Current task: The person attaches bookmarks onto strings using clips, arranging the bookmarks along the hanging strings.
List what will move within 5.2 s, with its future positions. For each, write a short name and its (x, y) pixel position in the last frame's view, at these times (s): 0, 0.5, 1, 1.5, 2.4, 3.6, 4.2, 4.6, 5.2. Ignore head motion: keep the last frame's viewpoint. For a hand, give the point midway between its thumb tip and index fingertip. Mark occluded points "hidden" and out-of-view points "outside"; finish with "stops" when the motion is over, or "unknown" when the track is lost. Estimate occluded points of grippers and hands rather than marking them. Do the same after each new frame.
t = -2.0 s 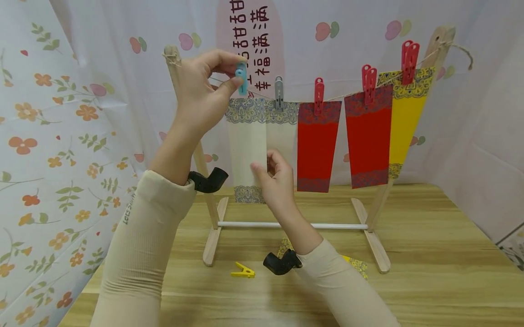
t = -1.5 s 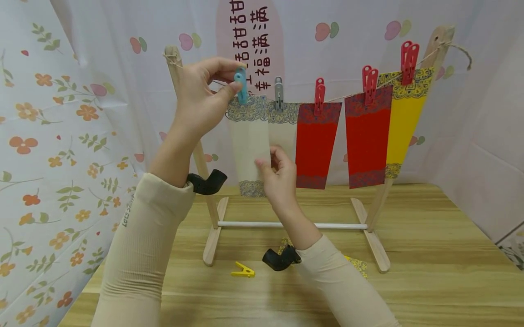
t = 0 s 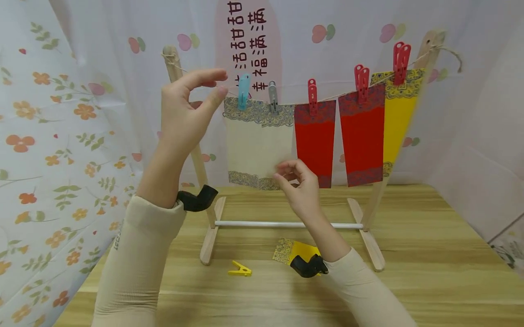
yellow clip: (241, 270) (241, 270) (241, 270) (241, 270) (241, 270) (240, 267) (245, 265) (243, 263) (242, 257)
left hand: (228, 80) (212, 158) (223, 211) (239, 245) (238, 271) (233, 269) (240, 265) (242, 262) (242, 255)
right hand: (278, 172) (308, 203) (312, 232) (318, 256) (320, 264) (320, 257) (320, 251) stops

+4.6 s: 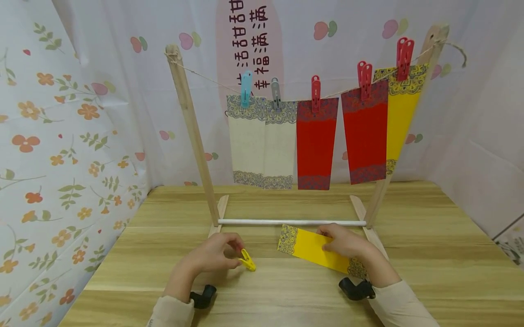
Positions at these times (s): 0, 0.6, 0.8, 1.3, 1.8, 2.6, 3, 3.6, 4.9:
yellow clip: (247, 261) (246, 255) (246, 254) (242, 248) (232, 235) (210, 214) (205, 201) (180, 169) (168, 100)
yellow bookmark with patterned ends: (320, 251) (317, 249) (316, 249) (312, 251) (297, 251) (271, 238) (255, 223) (237, 194) (221, 154)
left hand: (246, 259) (246, 253) (245, 252) (244, 246) (231, 235) (208, 208) (202, 195) (176, 164) (163, 92)
right hand: (323, 247) (321, 246) (320, 245) (316, 246) (303, 247) (279, 235) (266, 224) (250, 195) (230, 155)

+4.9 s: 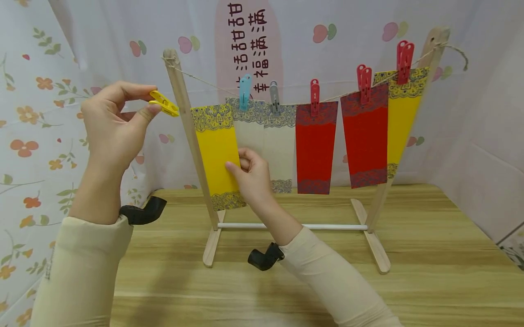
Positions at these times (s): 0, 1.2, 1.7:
yellow clip: (165, 104) (185, 65) (190, 72)
yellow bookmark with patterned ends: (219, 158) (218, 139) (216, 136)
left hand: (160, 96) (184, 55) (187, 59)
right hand: (228, 159) (228, 140) (228, 138)

